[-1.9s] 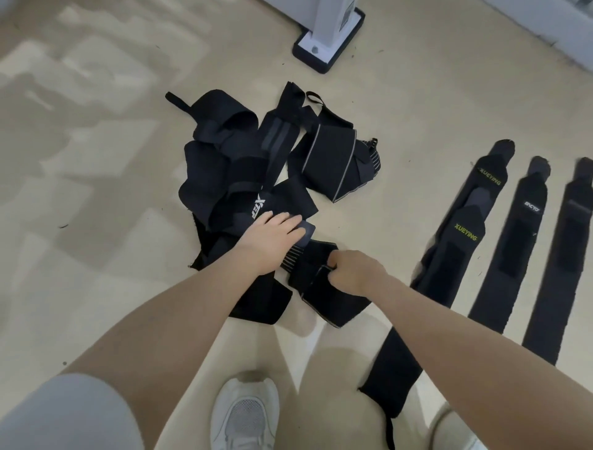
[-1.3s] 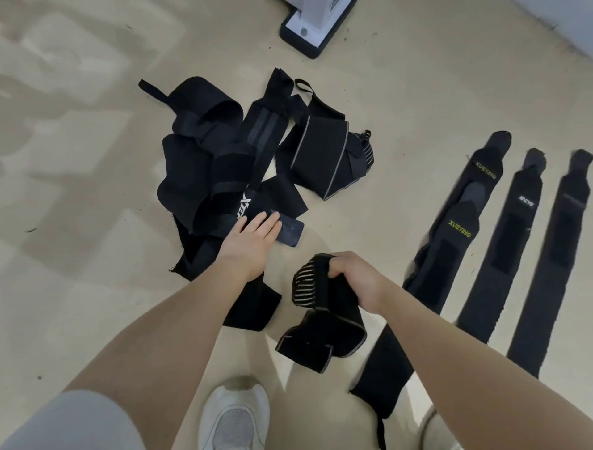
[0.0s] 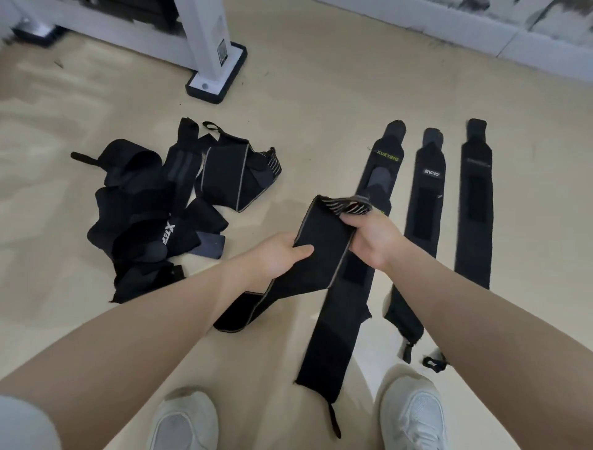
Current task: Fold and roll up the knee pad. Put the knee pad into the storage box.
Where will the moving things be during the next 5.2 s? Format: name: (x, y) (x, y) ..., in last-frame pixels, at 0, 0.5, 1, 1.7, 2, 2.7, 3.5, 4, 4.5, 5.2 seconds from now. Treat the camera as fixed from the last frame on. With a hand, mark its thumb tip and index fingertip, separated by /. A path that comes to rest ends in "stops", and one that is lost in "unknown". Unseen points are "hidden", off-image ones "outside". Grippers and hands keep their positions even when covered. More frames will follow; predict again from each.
black wrap with grey piping and striped loop: (306, 260) (300, 234) (293, 211) (356, 249) (347, 272) (318, 235) (324, 197) (320, 194) (323, 171) (284, 193)
left hand: (313, 246)/(320, 249) (298, 218)/(304, 219) (257, 162)/(286, 167) (316, 251)/(357, 229) (372, 222)/(372, 224) (332, 151)/(335, 166) (309, 245)/(314, 243) (303, 237)/(297, 230) (280, 270)/(272, 238) (140, 246)/(99, 215)
right hand: (338, 214)/(329, 201) (362, 172)/(355, 183) (318, 258)/(302, 247) (347, 200)/(330, 206) (348, 205)/(333, 218) (314, 187)/(314, 183) (347, 144)/(343, 140) (326, 173)/(329, 159) (297, 209)/(292, 191) (195, 253)/(189, 255)

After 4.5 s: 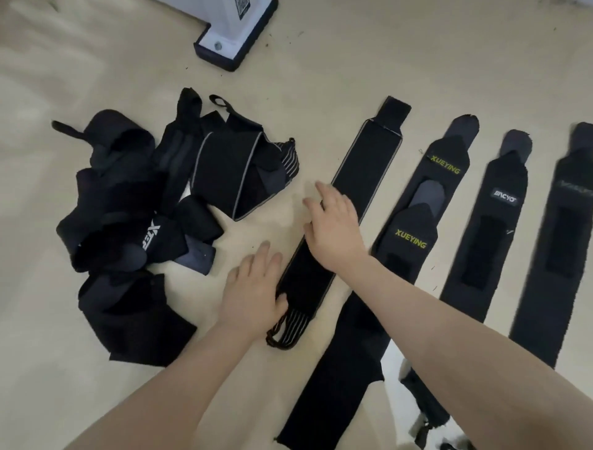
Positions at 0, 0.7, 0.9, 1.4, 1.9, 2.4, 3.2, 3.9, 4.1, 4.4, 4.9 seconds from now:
black wrap with grey piping and striped loop: (350, 190) (290, 217) stops
black XUEYING wrap: hidden hidden hidden outside (48, 274) outside (42, 263) (132, 308) (135, 311) (213, 341) (368, 448)
black wrap with white XTEP logo: (148, 237) (148, 237) (144, 237) (24, 344) (96, 240) (96, 268) stops
left hand: (278, 299)/(275, 258) (115, 249)/(69, 207) (76, 249)/(76, 228) (14, 272)/outside (105, 275)/(116, 242) (38, 248)/(102, 265) (137, 316)/(169, 279) (164, 294)/(175, 313) (162, 318)/(182, 327) (214, 366)/(228, 381) outside/(357, 446)
right hand: (311, 226)/(308, 201) (170, 274)/(166, 272) (154, 270)/(145, 270) (61, 209)/(45, 224) (121, 241)/(117, 225) (81, 246)/(74, 233) (71, 271)/(118, 219) (209, 228)/(169, 219) (212, 228)/(187, 216) (287, 259)/(287, 240) (466, 339)/(449, 321)

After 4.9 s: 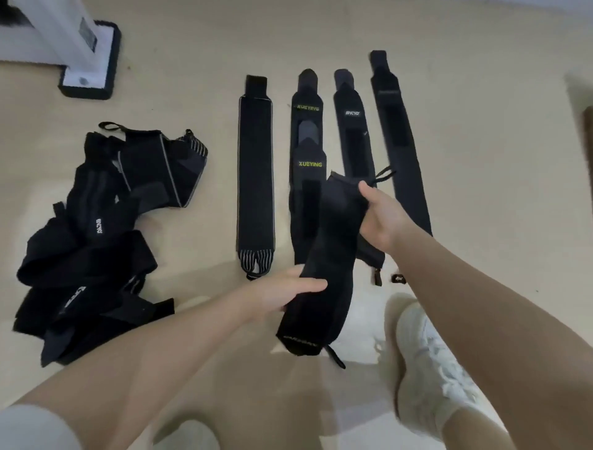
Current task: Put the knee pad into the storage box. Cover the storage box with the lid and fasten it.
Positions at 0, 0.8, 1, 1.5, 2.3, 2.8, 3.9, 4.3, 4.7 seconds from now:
black XUEYING wrap: (329, 260) outside outside (538, 131) (482, 124) (265, 154) stops
black XUEYING wrap: hidden hidden hidden hidden hidden hidden (107, 320) (95, 279) (100, 246)
black wrap with white JINCYO label: (82, 243) (82, 243) (82, 243) (82, 243) (82, 243) (82, 243) (82, 243) (61, 215) (82, 206)
black wrap with white XTEP logo: (74, 304) hidden hidden hidden hidden hidden (94, 280) (44, 245) (32, 235)
left hand: (325, 281)/(330, 277) outside/(576, 185) (545, 200)/(532, 195) (461, 113)/(466, 101) (418, 200)/(413, 160) (368, 188)/(364, 153) (93, 281)/(75, 266) (47, 241)/(45, 242) (14, 242)/(9, 239)
right hand: (355, 186)/(345, 186) (562, 143)/(518, 173) (551, 179)/(515, 188) (500, 134)/(491, 131) (437, 185)/(432, 168) (401, 162)/(397, 170) (119, 332)/(137, 292) (119, 269)/(107, 256) (122, 224)/(99, 228)

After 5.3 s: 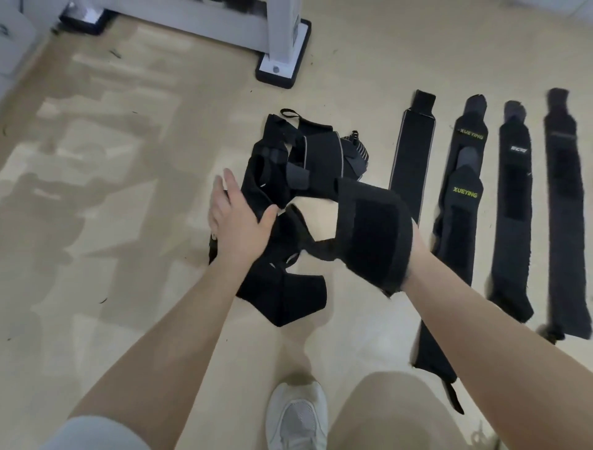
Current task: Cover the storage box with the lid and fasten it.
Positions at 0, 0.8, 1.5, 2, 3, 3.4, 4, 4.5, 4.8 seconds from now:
black XUEYING wrap: (371, 232) (330, 244) (339, 228) (347, 235) outside outside outside outside outside
left hand: (270, 202)/(228, 175) (291, 220)/(303, 226) (320, 202)/(336, 209) (343, 250)/(356, 255) (534, 198)/(543, 232) outside outside outside outside
right hand: (371, 216)/(372, 214) (379, 193)/(369, 206) (349, 210)/(334, 202) (381, 188)/(343, 199) outside/(577, 259) outside outside outside outside

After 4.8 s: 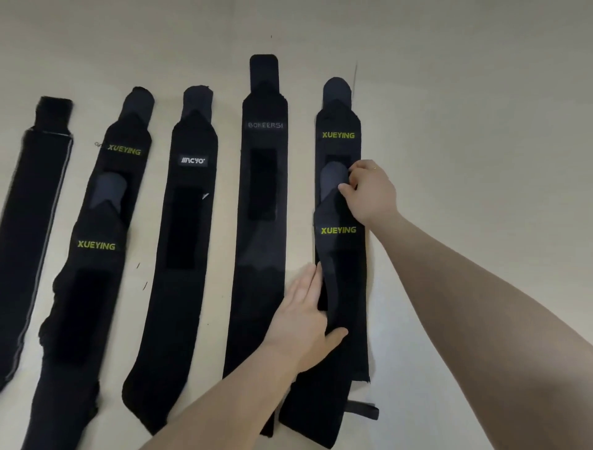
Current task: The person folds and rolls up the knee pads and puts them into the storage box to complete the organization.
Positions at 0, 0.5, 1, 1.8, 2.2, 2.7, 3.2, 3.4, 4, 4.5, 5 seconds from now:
black XUEYING wrap: (341, 292) (355, 301) (346, 321) (342, 300) (339, 281) stops
left hand: (351, 320)/(330, 320) (348, 323)/(348, 352) (354, 358)/(341, 360) (312, 419)/(303, 422) (86, 388)/(87, 399) outside outside outside outside outside outside
right hand: (343, 180)/(351, 187) (350, 179)/(354, 175) (334, 272)/(332, 232) (314, 356)/(317, 314) (91, 359)/(87, 314) outside outside outside outside outside outside

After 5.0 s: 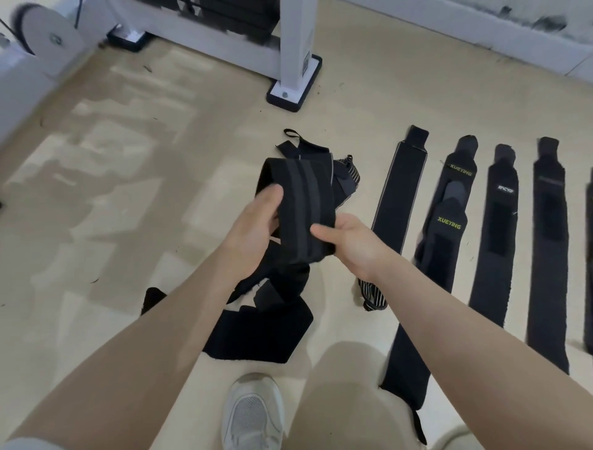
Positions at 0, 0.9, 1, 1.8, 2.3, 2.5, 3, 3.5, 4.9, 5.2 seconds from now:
black MANUEKLEAR wrap with grey stripes: (298, 209) (309, 257) (311, 256) (359, 230) (369, 225) (361, 227) (363, 204) (348, 195) (349, 208) (348, 199)
folded black wrap with grey piping: (339, 176) (339, 176) (339, 176) (332, 164) (289, 165) (247, 166) (247, 177) stops
black wrap with white JINCYO label: (273, 274) (273, 274) (273, 274) (273, 274) (273, 274) (273, 274) (273, 274) (273, 274) (247, 274) (274, 265)
left hand: (280, 188)/(296, 188) (322, 242)/(322, 226) (320, 243)/(317, 221) (318, 195)/(332, 187) (328, 202)/(332, 187) (299, 196)/(294, 179) (341, 188)/(354, 219) (336, 236)/(335, 232) (280, 299)/(281, 262) (288, 251)/(289, 235)
right hand: (310, 226)/(299, 215) (328, 255)/(330, 237) (327, 250)/(327, 232) (379, 201)/(374, 194) (379, 194)/(371, 189) (374, 195)/(362, 192) (393, 144)/(385, 143) (363, 175)/(372, 169) (331, 265)/(327, 260) (305, 264)/(292, 221)

